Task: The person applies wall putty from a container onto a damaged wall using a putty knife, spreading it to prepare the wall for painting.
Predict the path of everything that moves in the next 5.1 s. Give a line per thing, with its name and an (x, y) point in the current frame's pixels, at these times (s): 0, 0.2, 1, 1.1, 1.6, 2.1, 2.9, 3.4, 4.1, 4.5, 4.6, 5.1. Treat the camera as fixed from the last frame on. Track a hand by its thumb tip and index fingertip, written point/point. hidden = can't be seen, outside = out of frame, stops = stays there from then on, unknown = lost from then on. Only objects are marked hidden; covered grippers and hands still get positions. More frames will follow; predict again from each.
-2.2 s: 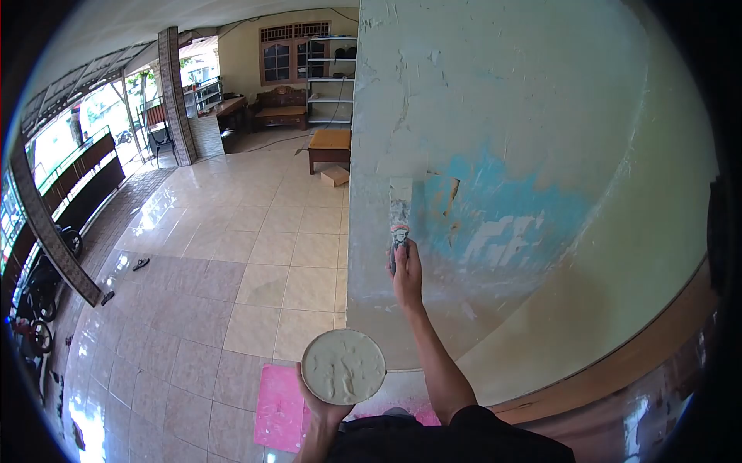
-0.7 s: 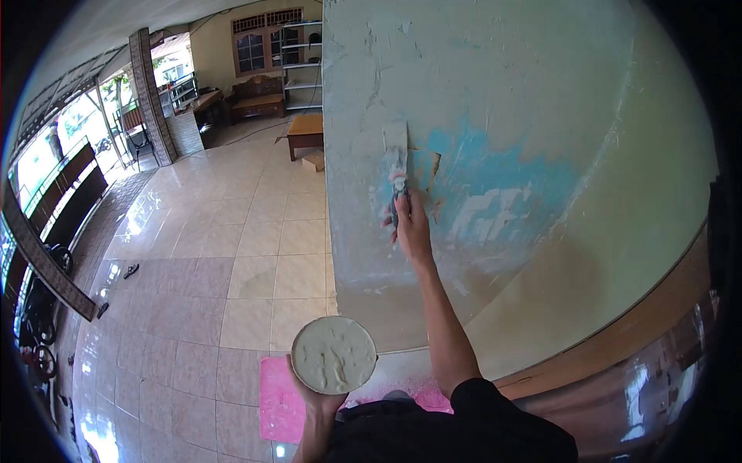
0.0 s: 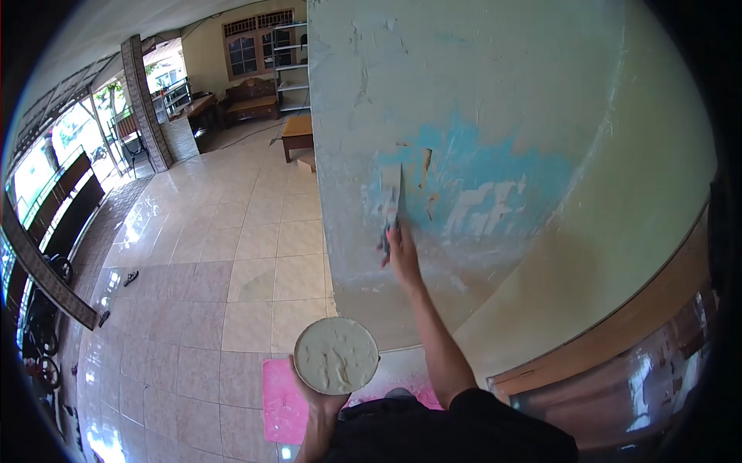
round tub of wall putty: hidden (336, 355) (335, 354) (334, 353) (342, 355) stops
putty knife with black and red handle: (390, 211) (392, 219) (384, 187) (385, 218) (416, 311) (397, 351) (394, 339) (391, 349) (391, 344) (388, 343) (389, 343) (395, 343)
right hand: (391, 228)/(385, 222) (392, 236)/(386, 227) (385, 209)/(378, 208) (388, 235)/(382, 232) (437, 325)/(434, 311) (420, 364)/(423, 347) (412, 347)/(414, 333) (410, 355)/(407, 352) (406, 353)/(411, 339) (403, 353)/(408, 340) (404, 354)/(408, 340) (413, 346)/(406, 351)

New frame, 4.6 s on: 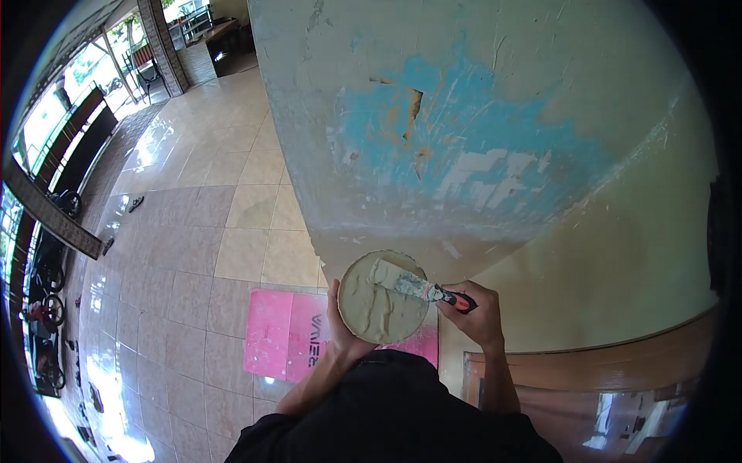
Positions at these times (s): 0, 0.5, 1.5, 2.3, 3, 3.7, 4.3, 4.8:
round tub of wall putty: (382, 296) (381, 295) (357, 292) (371, 293) hidden hidden (373, 292) (376, 293)
putty knife with black and red handle: (427, 289) (432, 290) (449, 142) (501, 144) (467, 124) (464, 152) (473, 112) (465, 107)
right hand: (440, 303)/(446, 289) (451, 297)/(442, 301) (442, 169)/(448, 158) (481, 172)/(503, 152) (449, 164)/(475, 137) (448, 185)/(472, 160) (452, 155)/(478, 128) (447, 153)/(471, 125)

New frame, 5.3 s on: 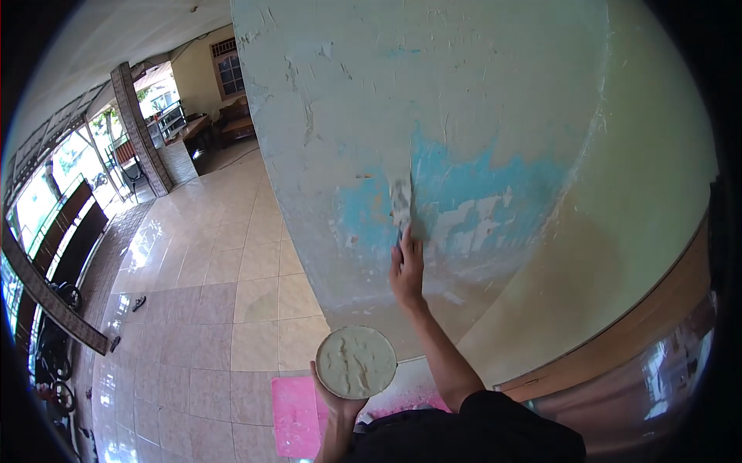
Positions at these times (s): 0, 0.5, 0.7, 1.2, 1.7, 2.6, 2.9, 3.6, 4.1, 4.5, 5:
round tub of wall putty: (356, 362) (356, 362) (357, 363) (357, 362) (357, 362) (358, 359) (359, 355) (371, 363) (371, 362) (374, 360) (375, 356)
putty knife with black and red handle: (402, 216) (411, 228) (413, 232) (405, 240) (403, 242) (394, 249) (443, 291) (448, 372) (442, 366) (443, 362) (469, 302)
right hand: (392, 253)/(406, 228) (403, 256)/(416, 233) (404, 261)/(416, 238) (398, 266)/(410, 242) (396, 267)/(408, 243) (391, 278)/(403, 254) (443, 319)/(453, 289) (468, 376)/(466, 364) (463, 372)/(460, 360) (466, 371)/(466, 361) (470, 341)/(483, 312)

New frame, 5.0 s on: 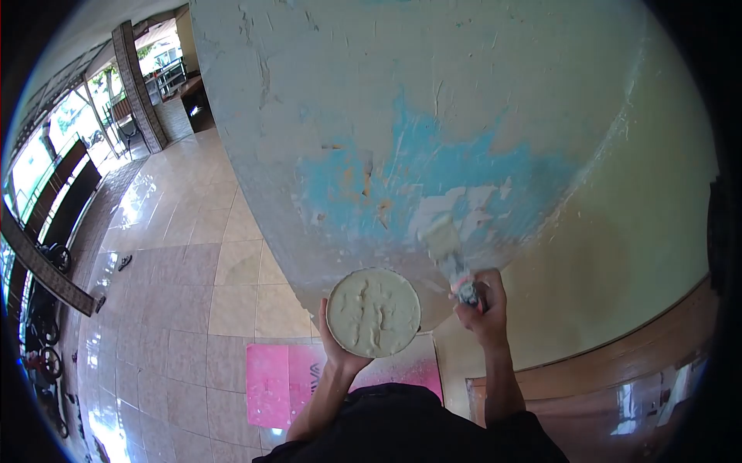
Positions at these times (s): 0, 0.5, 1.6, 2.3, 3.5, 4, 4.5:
putty knife with black and red handle: (457, 273) (437, 185) (444, 188) (420, 196) (431, 194) (430, 204) (424, 201)
right hand: (455, 305)/(467, 283) (427, 219)/(444, 202) (429, 215)/(450, 197) (412, 222)/(423, 202) (415, 220)/(430, 201) (413, 228)/(428, 208) (408, 227)/(422, 207)

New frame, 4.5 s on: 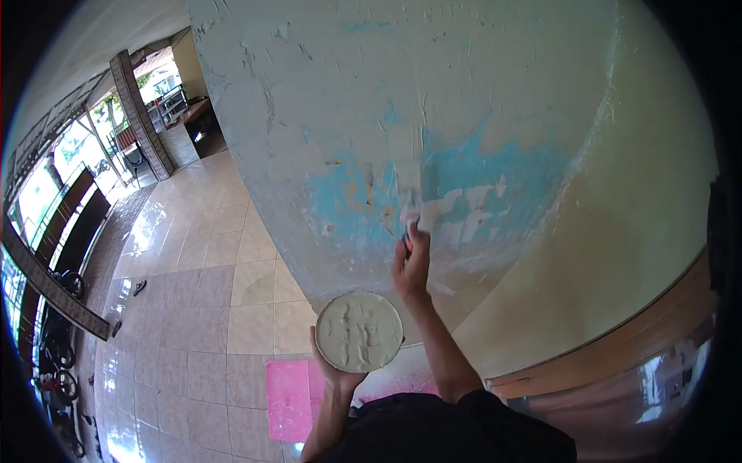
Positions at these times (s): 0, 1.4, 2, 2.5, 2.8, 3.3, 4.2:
putty knife with black and red handle: (410, 212) (414, 228) (425, 221) (416, 226) (400, 171) (399, 164) (399, 239)
right hand: (397, 240)/(409, 219) (407, 254)/(417, 235) (413, 245)/(424, 225) (406, 249)/(415, 229) (393, 214)/(402, 190) (392, 208)/(403, 184) (394, 263)/(401, 247)

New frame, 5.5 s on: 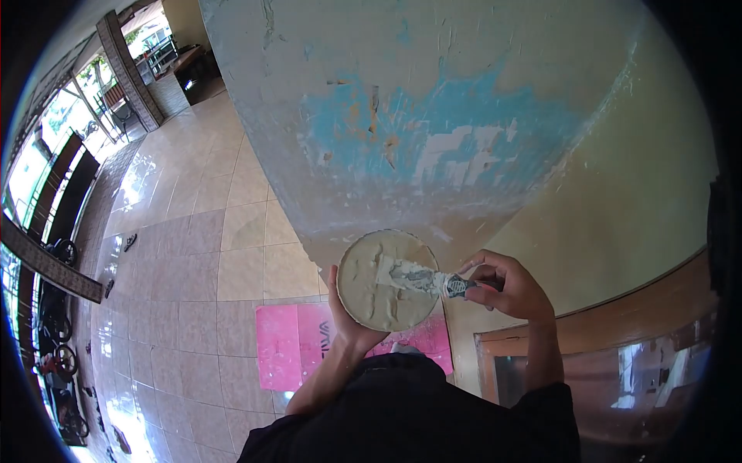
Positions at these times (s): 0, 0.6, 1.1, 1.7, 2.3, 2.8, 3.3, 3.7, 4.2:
round tub of wall putty: (388, 281) (386, 279) (395, 275) (404, 269) (389, 274) (366, 291) (369, 295) (372, 288) (376, 280)
putty knife with black and red handle: (441, 284) (446, 287) (446, 286) (463, 279) (511, 161) (464, 132) (504, 150) (478, 139) (479, 135)
left hand: (330, 269)/(378, 252) (329, 269)/(379, 249) (335, 265)/(387, 245) (345, 255)/(394, 238) (331, 266)/(376, 245) (310, 290)/(351, 265) (314, 290)/(358, 264) unknown
right hand: (468, 291)/(463, 275) (470, 299)/(468, 279) (468, 295)/(471, 280) (489, 278)/(478, 296) (511, 191)/(503, 173) (456, 170)/(467, 160) (485, 174)/(508, 157) (463, 173)/(485, 151) (465, 169)/(489, 145)

